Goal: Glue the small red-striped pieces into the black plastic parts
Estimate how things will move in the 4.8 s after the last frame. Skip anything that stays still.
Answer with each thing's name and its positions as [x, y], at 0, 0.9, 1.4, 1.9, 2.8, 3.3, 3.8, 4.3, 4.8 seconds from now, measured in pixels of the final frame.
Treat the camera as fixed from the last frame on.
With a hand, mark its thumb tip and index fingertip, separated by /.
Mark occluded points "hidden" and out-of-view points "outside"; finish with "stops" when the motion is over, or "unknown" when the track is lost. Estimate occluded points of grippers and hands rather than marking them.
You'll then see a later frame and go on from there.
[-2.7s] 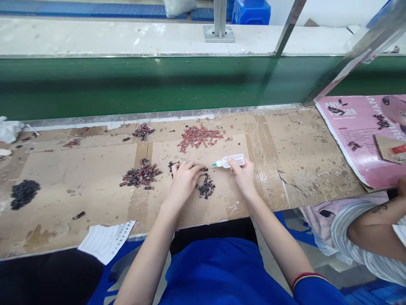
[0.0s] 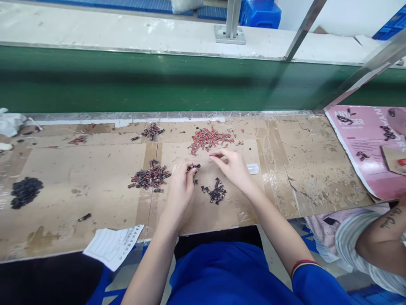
small glue bottle with blue nozzle: [251, 169] [251, 169] [251, 169] [251, 169] [251, 169] [251, 169] [251, 169] [254, 169] [261, 172]
small black plastic part: [195, 166] [211, 174] [217, 178] [219, 178] [222, 183] [230, 189] [270, 177] [308, 167] [308, 167]
small red-striped piece: [211, 158] [215, 174] [219, 179] [223, 180] [224, 184] [234, 190] hidden hidden hidden
left hand: [194, 168]/[198, 167] [210, 176]/[213, 175] [214, 181]/[219, 180] [216, 182]/[219, 180] [222, 188]/[223, 185] [234, 194]/[234, 191] [211, 175]/[217, 176] [211, 181]/[220, 182] [211, 173]/[208, 176]
right hand: [211, 157]/[207, 157] [216, 175]/[210, 174] [219, 182]/[219, 177] [228, 181]/[222, 180] [228, 187]/[221, 187] [237, 194]/[234, 189] [284, 171]/[284, 166] [248, 175]/[249, 167] [257, 165]/[251, 168]

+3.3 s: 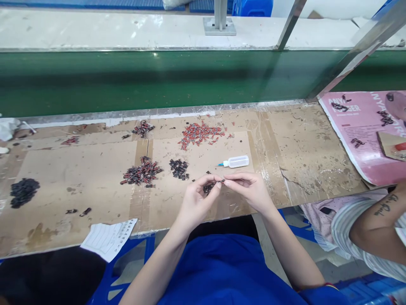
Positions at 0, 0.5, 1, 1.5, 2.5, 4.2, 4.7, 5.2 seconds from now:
small glue bottle with blue nozzle: [236, 162] [236, 162] [240, 158] [246, 159] [226, 161] [239, 156] stops
small black plastic part: [221, 180] [260, 168] [299, 155] stops
small black plastic part: hidden hidden hidden [205, 170] [207, 170] [190, 164] [193, 160] [198, 163]
left hand: [223, 184]/[223, 182] [202, 167]/[208, 169] [203, 174]/[213, 175] [202, 166]/[201, 169] [205, 171]/[207, 172] [192, 166]/[195, 165] [198, 165]/[198, 163] [201, 170]/[202, 166]
right hand: [224, 184]/[222, 180] [275, 161]/[276, 156] [239, 166]/[240, 158] [246, 156]/[242, 159] [225, 163]/[224, 167] unknown

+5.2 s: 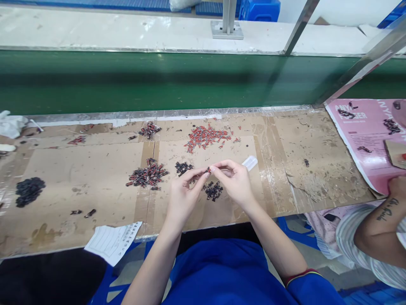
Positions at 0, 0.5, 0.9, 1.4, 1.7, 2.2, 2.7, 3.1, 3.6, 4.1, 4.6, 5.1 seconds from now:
small glue bottle with blue nozzle: [249, 164] [249, 164] [249, 164] [249, 164] [254, 169] [254, 162] [253, 159] [239, 165] [236, 165] [236, 166] [241, 165] [237, 158]
small black plastic part: [208, 169] [210, 174] [219, 179] [286, 158] stops
small black plastic part: hidden hidden hidden hidden hidden hidden [213, 176] [212, 174] [212, 175] [212, 174] [212, 175] [205, 170]
small red-striped piece: [209, 169] [210, 173] [219, 178] hidden hidden hidden hidden hidden hidden hidden hidden hidden
left hand: [208, 175]/[209, 171] [211, 178]/[212, 174] [222, 183]/[223, 180] [207, 178]/[209, 178] [211, 182]/[213, 187] [209, 181]/[214, 183] [210, 178]/[213, 180] [210, 177]/[211, 175] [210, 176]/[212, 177] [210, 176]/[211, 176] [209, 175]/[211, 175] [204, 171]/[208, 171]
right hand: [209, 168]/[211, 169] [211, 174]/[212, 175] [222, 179]/[217, 176] [278, 158]/[280, 152] [241, 167]/[255, 163] [242, 164]/[243, 161] [242, 156]/[241, 159] [228, 163]/[229, 169] [228, 164]/[228, 168] [229, 163]/[229, 168] [232, 162]/[233, 168] [222, 147]/[220, 150]

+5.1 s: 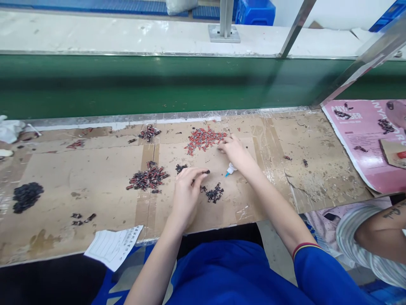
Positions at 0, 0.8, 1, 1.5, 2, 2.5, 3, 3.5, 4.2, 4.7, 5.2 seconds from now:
small glue bottle with blue nozzle: [232, 169] [232, 169] [232, 169] [232, 169] [232, 169] [232, 169] [232, 169] [240, 163] [244, 168] stops
small black plastic part: [206, 172] [206, 171] [206, 170] [209, 169] [212, 173] [224, 176] [287, 166] [292, 165] stops
small red-striped piece: hidden hidden [220, 146] [211, 167] [212, 172] [224, 176] hidden hidden hidden hidden hidden
left hand: [204, 173]/[209, 173] [206, 173]/[207, 171] [204, 173]/[207, 170] [208, 173]/[210, 170] [212, 178]/[213, 173] [225, 179]/[227, 179] [216, 183]/[214, 184] [215, 176]/[221, 179] [214, 179]/[217, 175] stops
right hand: [222, 149]/[220, 152] [222, 144]/[221, 148] [220, 148]/[219, 150] [214, 165]/[209, 167] [216, 172]/[209, 173] [226, 177]/[220, 178] [277, 156]/[279, 157] [231, 161]/[237, 162] [235, 163]/[239, 171] [234, 166]/[237, 175] [235, 166]/[238, 175]

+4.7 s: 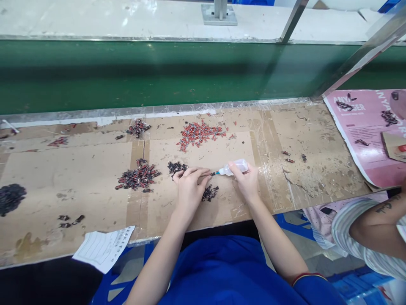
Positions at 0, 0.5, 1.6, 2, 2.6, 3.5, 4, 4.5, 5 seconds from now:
small glue bottle with blue nozzle: [234, 168] [235, 168] [242, 163] [242, 163] [242, 163] [242, 163] [242, 163] [244, 162] [254, 165]
small black plastic part: [211, 174] [211, 173] [200, 172] [200, 168] [202, 167] [205, 174] [278, 151] [286, 152] [286, 152]
small red-striped piece: hidden hidden [232, 138] [232, 138] [208, 164] [207, 172] hidden hidden hidden
left hand: [209, 175]/[211, 173] [209, 175]/[210, 174] [196, 174]/[201, 173] [199, 171]/[203, 168] [201, 170]/[203, 167] [205, 177]/[208, 174] [189, 170]/[191, 168] [197, 188]/[194, 190] [207, 175]/[208, 176]
right hand: [229, 163]/[232, 172] [230, 163]/[234, 172] [232, 136]/[233, 134] [235, 137]/[233, 139] [211, 165]/[203, 166] [206, 174]/[203, 173] [280, 152]/[276, 151] [239, 166]/[240, 157] [246, 161]/[246, 162]

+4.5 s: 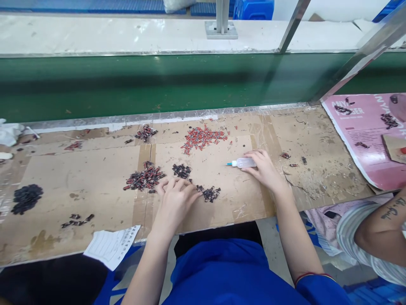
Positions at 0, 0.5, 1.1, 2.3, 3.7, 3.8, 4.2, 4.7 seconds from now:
small glue bottle with blue nozzle: [244, 163] [253, 164] [237, 169] [240, 168] [249, 173] stops
small black plastic part: hidden [213, 175] [215, 175] [212, 175] [195, 168] [198, 168] [204, 172] [211, 173]
small red-striped piece: hidden hidden hidden hidden [202, 165] [203, 166] [207, 170] [211, 172]
left hand: [200, 189]/[197, 192] [209, 177]/[210, 178] [210, 176]/[213, 179] [209, 177]/[211, 180] [195, 171]/[200, 167] [198, 172]/[201, 168] [205, 175]/[207, 172] [211, 176]/[210, 174]
right hand: [241, 168]/[241, 160] [247, 163]/[247, 165] [233, 167]/[233, 171] [236, 165]/[235, 170] [203, 167]/[200, 167] [204, 168]/[201, 168] [208, 172]/[203, 173] [213, 174]/[208, 176]

